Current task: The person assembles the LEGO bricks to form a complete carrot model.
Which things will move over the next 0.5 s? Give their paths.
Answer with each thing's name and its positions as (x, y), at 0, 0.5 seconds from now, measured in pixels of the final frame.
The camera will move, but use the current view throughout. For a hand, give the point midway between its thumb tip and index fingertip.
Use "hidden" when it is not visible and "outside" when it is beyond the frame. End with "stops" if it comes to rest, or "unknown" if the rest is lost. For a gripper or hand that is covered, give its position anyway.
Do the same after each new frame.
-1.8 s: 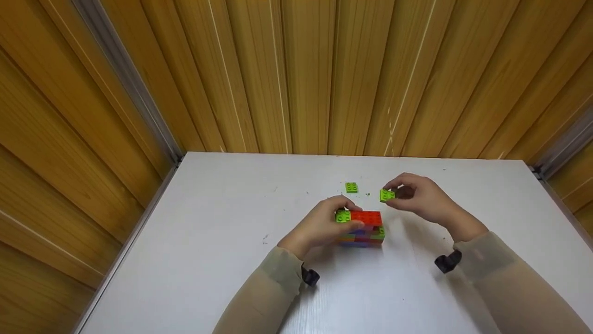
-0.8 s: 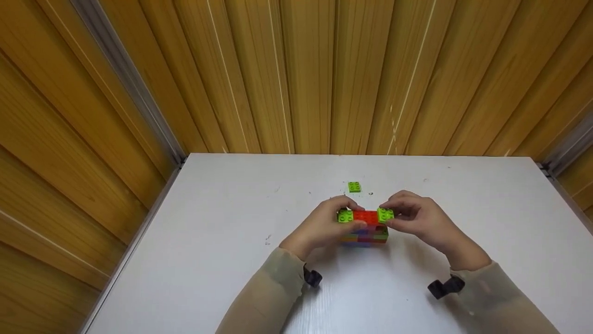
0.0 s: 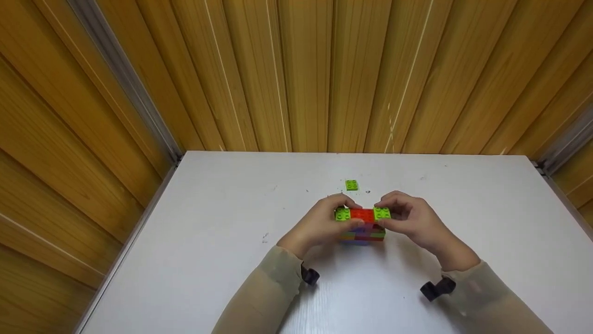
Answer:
right hand: (381, 218) (373, 227)

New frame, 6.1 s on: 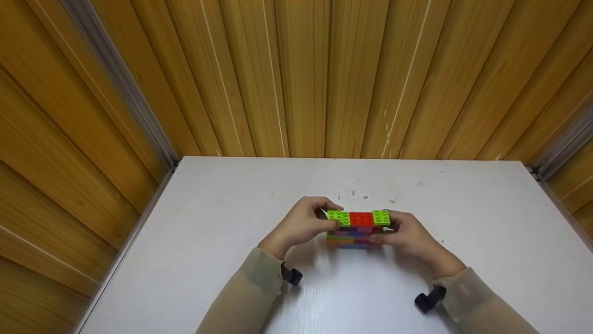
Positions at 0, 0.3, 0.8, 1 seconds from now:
left hand: (346, 222) (346, 220) (339, 238) (338, 237)

